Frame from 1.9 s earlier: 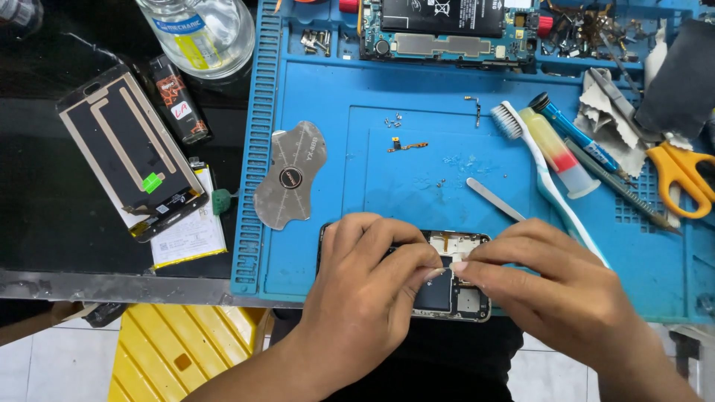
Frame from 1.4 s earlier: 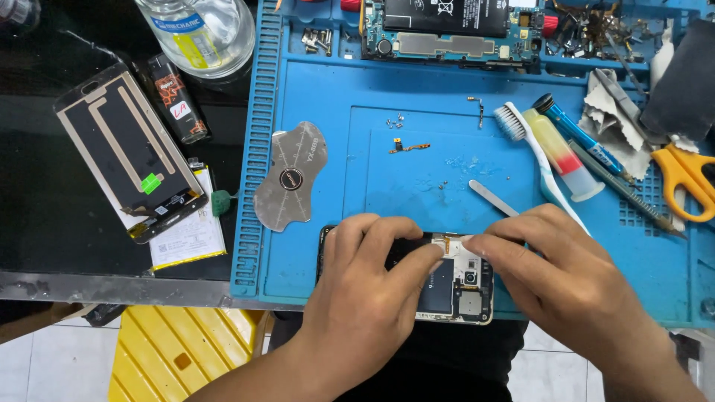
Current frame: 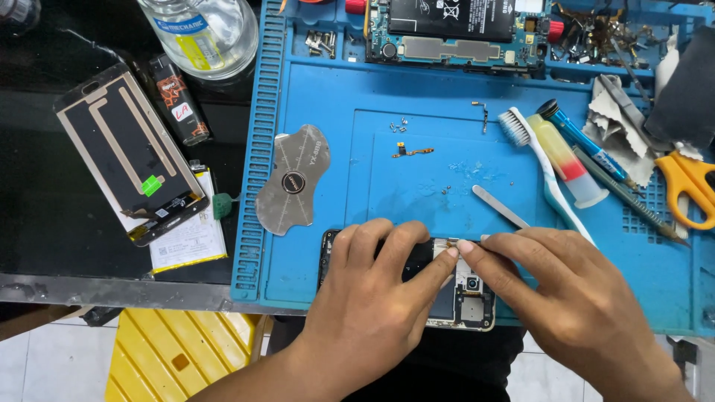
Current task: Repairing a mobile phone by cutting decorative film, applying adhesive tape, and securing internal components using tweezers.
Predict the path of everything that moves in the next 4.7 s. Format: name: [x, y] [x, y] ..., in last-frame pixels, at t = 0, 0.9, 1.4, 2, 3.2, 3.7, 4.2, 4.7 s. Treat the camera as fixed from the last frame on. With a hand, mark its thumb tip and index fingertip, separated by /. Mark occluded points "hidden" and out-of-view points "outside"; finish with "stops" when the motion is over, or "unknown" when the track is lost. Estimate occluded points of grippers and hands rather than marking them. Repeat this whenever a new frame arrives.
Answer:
left hand: [434, 272]/[453, 250] [436, 269]/[447, 253] [451, 270]/[444, 243] [445, 274]/[441, 244] [446, 277]/[440, 248] [449, 280]/[445, 245] [445, 278]/[441, 246] [430, 360]/[434, 246]
right hand: [494, 276]/[464, 245] [490, 275]/[462, 245] [492, 272]/[465, 247] [509, 283]/[483, 252] [507, 273]/[490, 250] [507, 271]/[484, 249] [501, 275]/[481, 247] [498, 275]/[491, 237]

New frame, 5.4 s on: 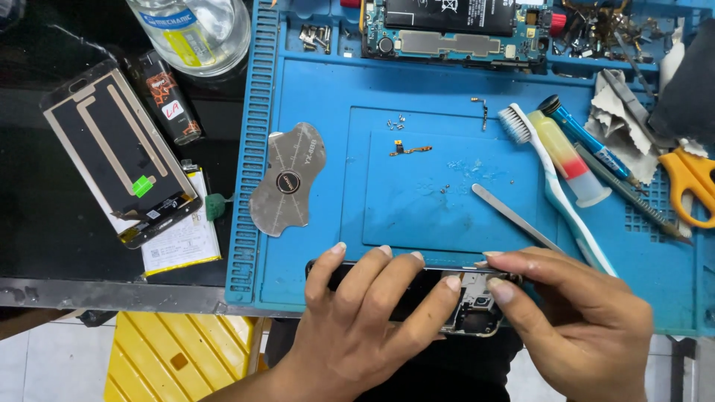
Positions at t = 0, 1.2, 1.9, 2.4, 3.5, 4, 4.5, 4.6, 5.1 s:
opened smartphone chassis: [416, 295] [415, 294] [414, 291] [418, 296] [376, 277] stops
black film sheet with gold pattern: [687, 89] [687, 89] [687, 89] [687, 89] [687, 89] [706, 74] [640, 123] [552, 173] [441, 82]
left hand: [446, 298]/[447, 282] [444, 289]/[446, 284] [417, 283]/[456, 259] [434, 305]/[456, 257] [419, 344]/[424, 222] [492, 155]/[476, 47] [627, 125]/outside [608, 143]/[579, 81] [460, 44]/outside
right hand: [492, 284]/[500, 253] [493, 278]/[494, 262] [493, 280]/[507, 239] [493, 285]/[511, 236] [561, 267]/[565, 235] [672, 89]/outside [681, 114]/outside [603, 161]/[648, 100] [683, 186]/[701, 141]

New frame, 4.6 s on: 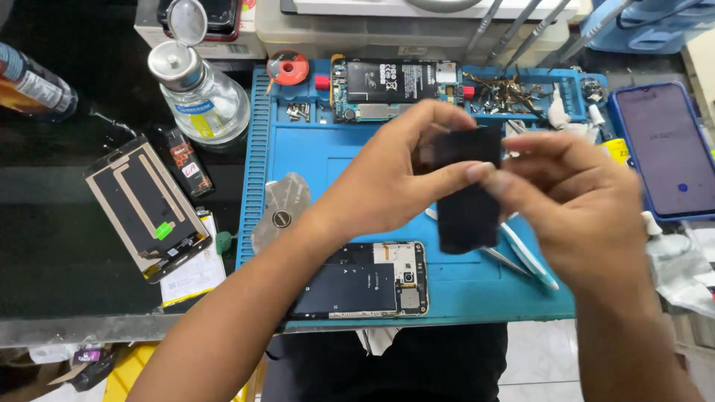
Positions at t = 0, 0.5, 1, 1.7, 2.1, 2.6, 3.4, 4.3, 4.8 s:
black film sheet with gold pattern: [468, 190] [387, 135] [412, 170] [437, 217] [439, 213] [440, 215] [432, 223] stops
orange-handled scissors: [570, 181] [574, 179] [565, 211] [548, 275] [615, 225] [532, 269] [518, 274] stops
left hand: [478, 164]/[465, 130] [392, 113]/[376, 71] [429, 155]/[431, 127] [459, 204]/[456, 176] [457, 199]/[455, 170] [460, 201]/[460, 174] [457, 210]/[457, 191] stops
right hand: [500, 179]/[518, 139] [586, 199]/[593, 165] [665, 239]/[675, 196] [576, 313]/[508, 286] [582, 268]/[562, 235] [545, 315]/[498, 282] [519, 318]/[488, 282] [502, 316]/[494, 294] [499, 316]/[495, 297]

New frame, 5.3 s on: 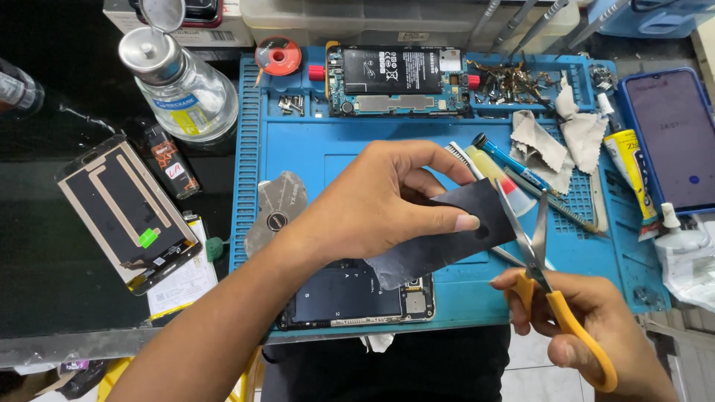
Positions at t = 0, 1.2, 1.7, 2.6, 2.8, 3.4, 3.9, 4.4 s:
black film sheet with gold pattern: [445, 233] [448, 244] [446, 242] [522, 172] [493, 161] [472, 158] [465, 157] [465, 157]
orange-handled scissors: [540, 279] [527, 281] [526, 281] [623, 205] [605, 211] [514, 285] [504, 284] [504, 284]
left hand: [474, 224]/[472, 192] [481, 234]/[472, 212] [477, 230]/[471, 212] [484, 211]/[472, 151] [503, 243]/[505, 229] [499, 239]/[486, 238] [492, 236]/[485, 237] [491, 238]/[481, 242]
right hand: [551, 333]/[494, 288] [528, 334]/[493, 293] [513, 332]/[503, 308] [539, 238]/[555, 207] [539, 251]/[535, 214] [505, 334]/[474, 297] [474, 327]/[469, 286] [475, 327]/[468, 291]

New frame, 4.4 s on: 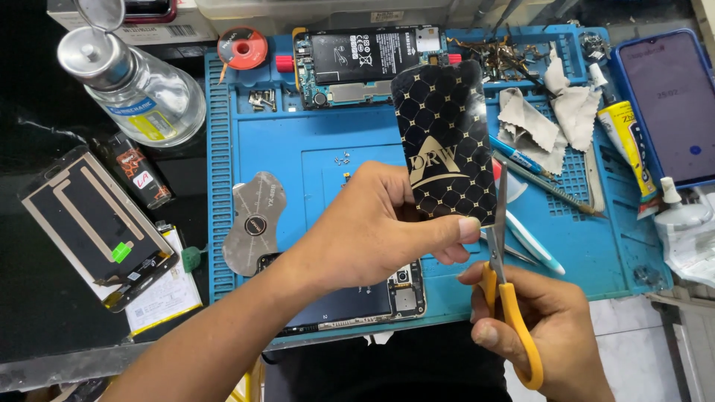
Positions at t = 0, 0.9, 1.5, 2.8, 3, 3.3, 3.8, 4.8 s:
black film sheet with gold pattern: [446, 145] [401, 144] [402, 140] [392, 143] [390, 143] [396, 138] [368, 89] [311, 64]
orange-handled scissors: [498, 275] [462, 250] [463, 249] [457, 237] [456, 237] [462, 239] [504, 268] [526, 247]
left hand: [477, 231]/[469, 236] [427, 207]/[428, 216] [430, 203]/[428, 215] [420, 196]/[419, 205] [420, 194]/[420, 204] [425, 197]/[428, 208] [422, 147]/[392, 184] [357, 87]/[351, 106]
right hand: [470, 321]/[462, 283] [452, 281]/[436, 286] [455, 279]/[438, 287] [470, 250]/[441, 286] [468, 249]/[440, 286] [474, 259]/[442, 286] [513, 293]/[477, 307] [531, 280]/[536, 230]

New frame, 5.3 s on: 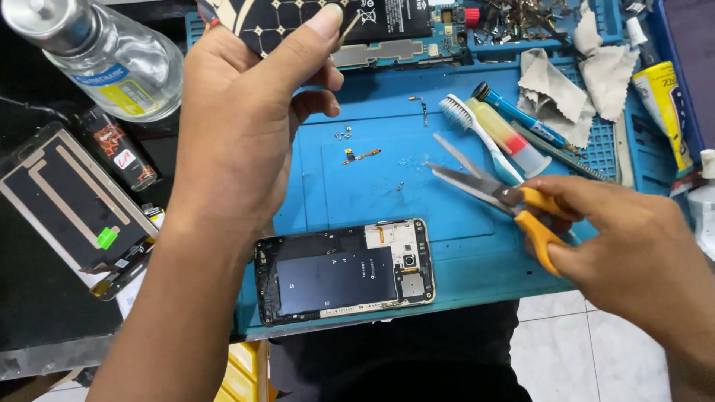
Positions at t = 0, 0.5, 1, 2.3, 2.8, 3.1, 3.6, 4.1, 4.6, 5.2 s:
black film sheet with gold pattern: [285, 20] [413, 98] [468, 227] [454, 217] [457, 214] [454, 215] [472, 203] [463, 197] [425, 147] [426, 99]
orange-handled scissors: [517, 203] [618, 220] [518, 342] [485, 311] [482, 313] [481, 311] [474, 306] [473, 298] [630, 310] [644, 170]
metal tweezers: [486, 176] [590, 217] [584, 225] stops
left hand: [332, 19]/[326, 60] [452, 155]/[453, 161] [496, 273]/[474, 256] [488, 270]/[482, 316] [485, 271]/[478, 316] [481, 268]/[473, 314] [475, 266]/[471, 285] [484, 251]/[464, 258] [447, 226]/[421, 252] [401, 178]/[399, 151]
right hand: [539, 234]/[533, 184] [599, 241]/[621, 195] [551, 388]/[475, 367] [482, 358]/[452, 337] [475, 363]/[453, 335] [483, 359]/[452, 339] [476, 334]/[449, 344] [487, 327]/[439, 329] [581, 390]/[616, 251] [614, 225]/[669, 161]

